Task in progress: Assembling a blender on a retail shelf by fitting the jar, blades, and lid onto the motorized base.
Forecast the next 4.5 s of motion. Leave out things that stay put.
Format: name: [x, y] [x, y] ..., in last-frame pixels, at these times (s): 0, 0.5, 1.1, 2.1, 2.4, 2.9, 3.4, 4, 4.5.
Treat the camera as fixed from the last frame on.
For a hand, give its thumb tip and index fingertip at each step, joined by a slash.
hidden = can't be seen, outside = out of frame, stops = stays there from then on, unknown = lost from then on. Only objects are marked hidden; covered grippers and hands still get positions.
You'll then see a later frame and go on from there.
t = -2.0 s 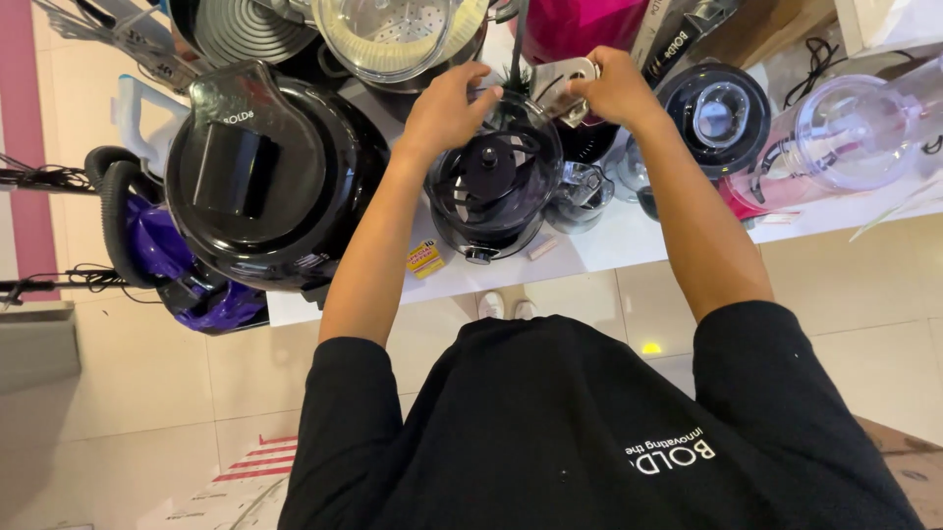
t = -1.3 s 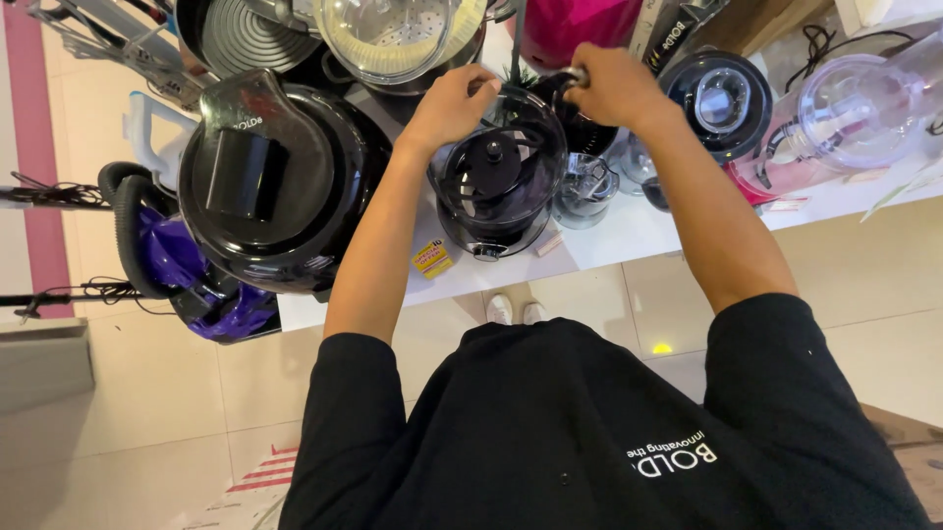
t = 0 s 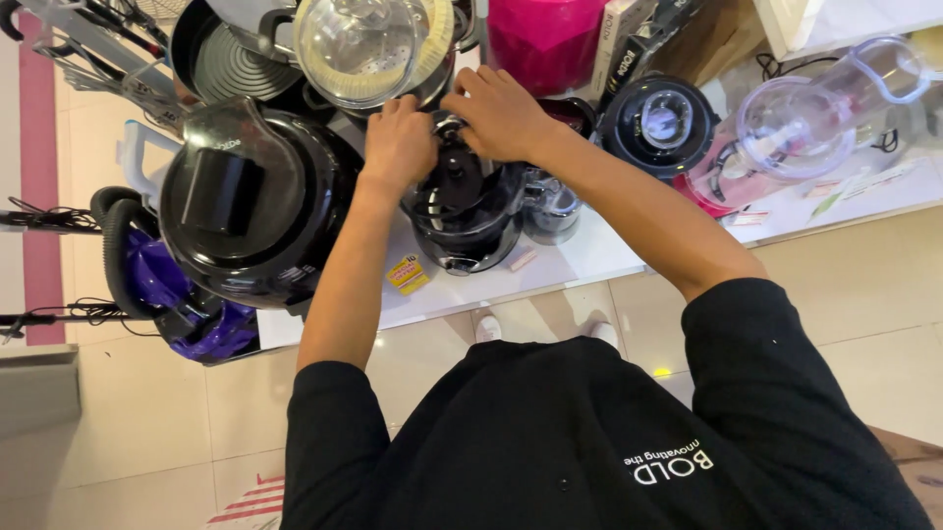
clear food processor bowl with handle: [463, 180] [459, 212] stops
black round disc attachment: hidden hidden outside [556, 121] [433, 178] [446, 177] [459, 182] stops
left hand: [431, 136]/[425, 132] [806, 26]/outside [922, 55]/[918, 42] [516, 110]/[508, 96] [403, 165]/[384, 145] [416, 169]/[399, 150] [441, 164]/[423, 132] [486, 197]/[445, 130] [489, 195]/[454, 147]
right hand: [465, 129]/[450, 106] outside outside [561, 199]/[573, 102] [434, 231]/[431, 137] [430, 236]/[444, 151] [488, 162]/[491, 132] [466, 169]/[462, 140] [474, 169]/[471, 144]

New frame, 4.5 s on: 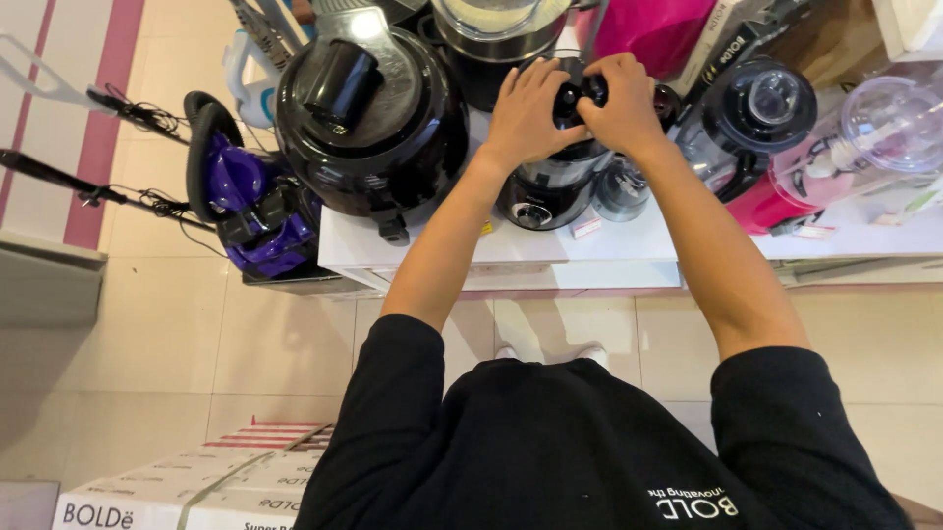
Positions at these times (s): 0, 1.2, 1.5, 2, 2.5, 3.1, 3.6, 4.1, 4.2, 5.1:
black round disc attachment: [561, 106] [560, 102] [561, 101] [563, 103] [576, 121] stops
clear lid with feed tube: [491, 9] outside outside outside outside [559, 84] [566, 87] [567, 94] stops
left hand: [591, 128]/[567, 77] [473, 11]/[451, 27] outside/[449, 11] outside [462, 21]/[465, 25] [503, 57]/[506, 55] [518, 62]/[520, 66] [528, 55]/[533, 70] [531, 54]/[535, 70] [537, 50]/[541, 66]
right hand: [585, 98]/[586, 75] [582, 80]/[594, 67] [579, 80]/[592, 66] [575, 77]/[592, 68] [626, 32]/[618, 29] [649, 58]/[618, 87] [637, 86]/[626, 80] [641, 99]/[642, 108] [640, 100]/[642, 112] [631, 113]/[626, 87]

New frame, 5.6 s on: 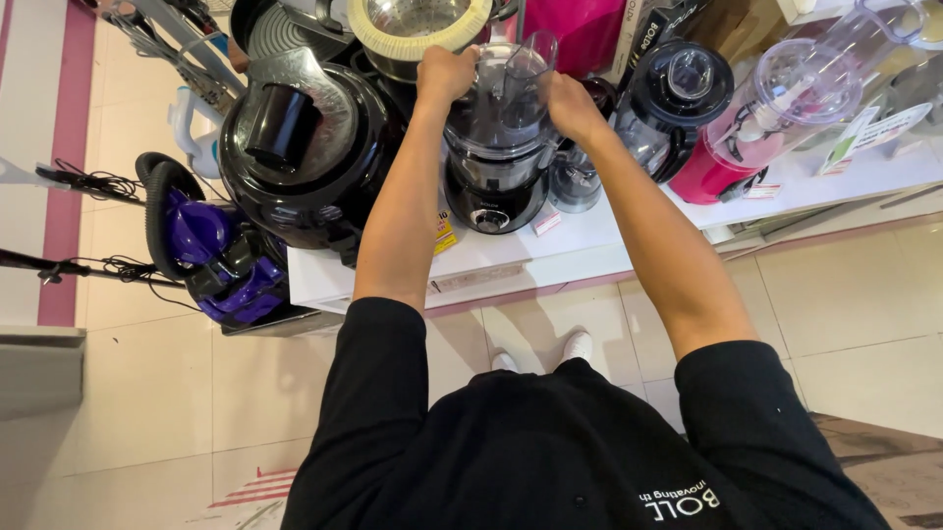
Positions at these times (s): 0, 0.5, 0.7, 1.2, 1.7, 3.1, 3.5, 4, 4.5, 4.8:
clear lid with feed tube: [502, 97] [502, 100] [501, 99] [501, 99] [484, 92] [480, 48] [505, 69] [515, 77] [499, 81] [498, 96]
left hand: [474, 49]/[463, 67] [484, 48]/[467, 70] [483, 47]/[472, 70] [486, 46]/[474, 63] [447, 39]/[442, 58] [411, 64]/[442, 71] [426, 60]/[452, 71] [438, 47]/[460, 61] [424, 51]/[440, 69] [445, 55]/[439, 64]
right hand: [547, 68]/[538, 100] [546, 75]/[543, 84] [542, 68]/[541, 80] [553, 78]/[550, 86] [535, 28]/[535, 59] [532, 37]/[568, 17] [534, 58]/[556, 61] [536, 108]/[555, 81] [540, 83]/[549, 86] [573, 29]/[566, 31]

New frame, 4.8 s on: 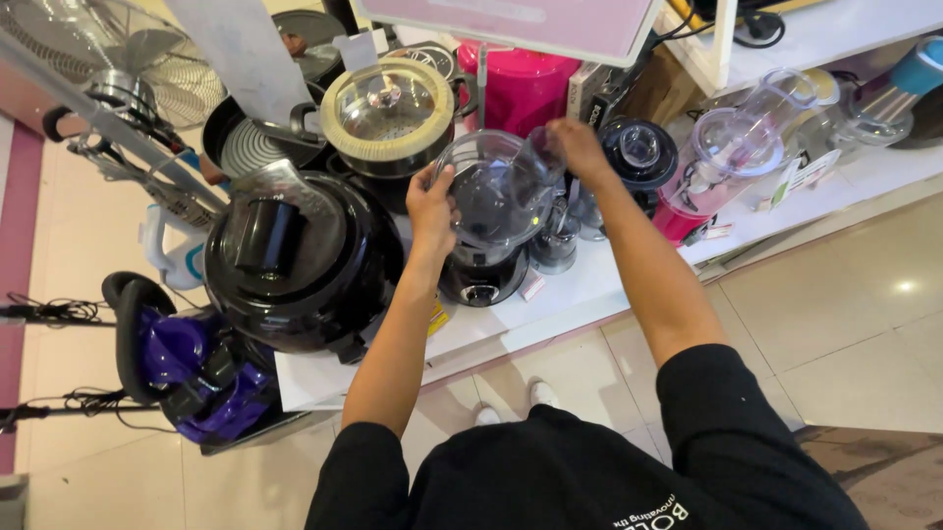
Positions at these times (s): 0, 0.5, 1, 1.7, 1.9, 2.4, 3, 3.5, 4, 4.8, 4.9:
left hand: [447, 163]/[441, 171] [436, 174]/[427, 172] [523, 216]/[493, 171] [503, 183]/[478, 160] [498, 186]/[472, 162] [499, 188]/[463, 170] [502, 188]/[452, 159] [498, 182]/[451, 189] [481, 186]/[444, 180] [473, 186]/[427, 176] [472, 186]/[429, 165]
right hand: [550, 125]/[542, 126] [499, 165]/[510, 139] [505, 183]/[520, 142] [507, 198]/[535, 157] [509, 197]/[532, 153] [513, 192]/[512, 155] [549, 156]/[555, 177] [539, 163]/[552, 184] [548, 161]/[543, 166] [561, 196]/[555, 185] [556, 185]/[543, 168]

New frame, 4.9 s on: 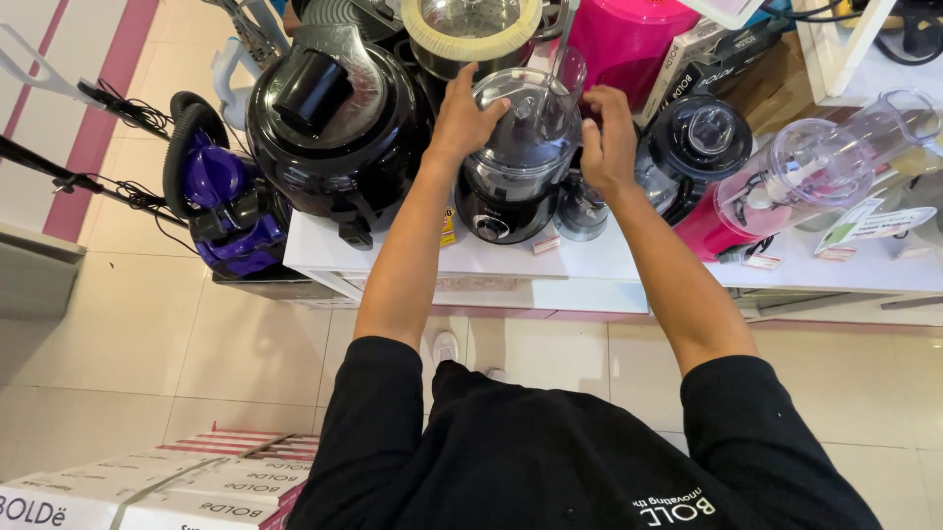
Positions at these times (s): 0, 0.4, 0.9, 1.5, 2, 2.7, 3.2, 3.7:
black food pusher: [311, 91] [316, 94] [467, 33] [577, 20] [574, 24] [569, 29] [573, 20] [580, 22]
left hand: [506, 96]/[474, 62] [388, 68]/[337, 31] [485, 48]/[459, 5] [586, 47]/outside [584, 89]/[554, 24] [595, 57]/[565, 4] [578, 71]/[552, 6] [584, 79]/[562, 22]
right hand: [585, 117]/[581, 97] [524, 108]/[568, 68] [525, 110]/[573, 68] [592, 8]/outside unknown

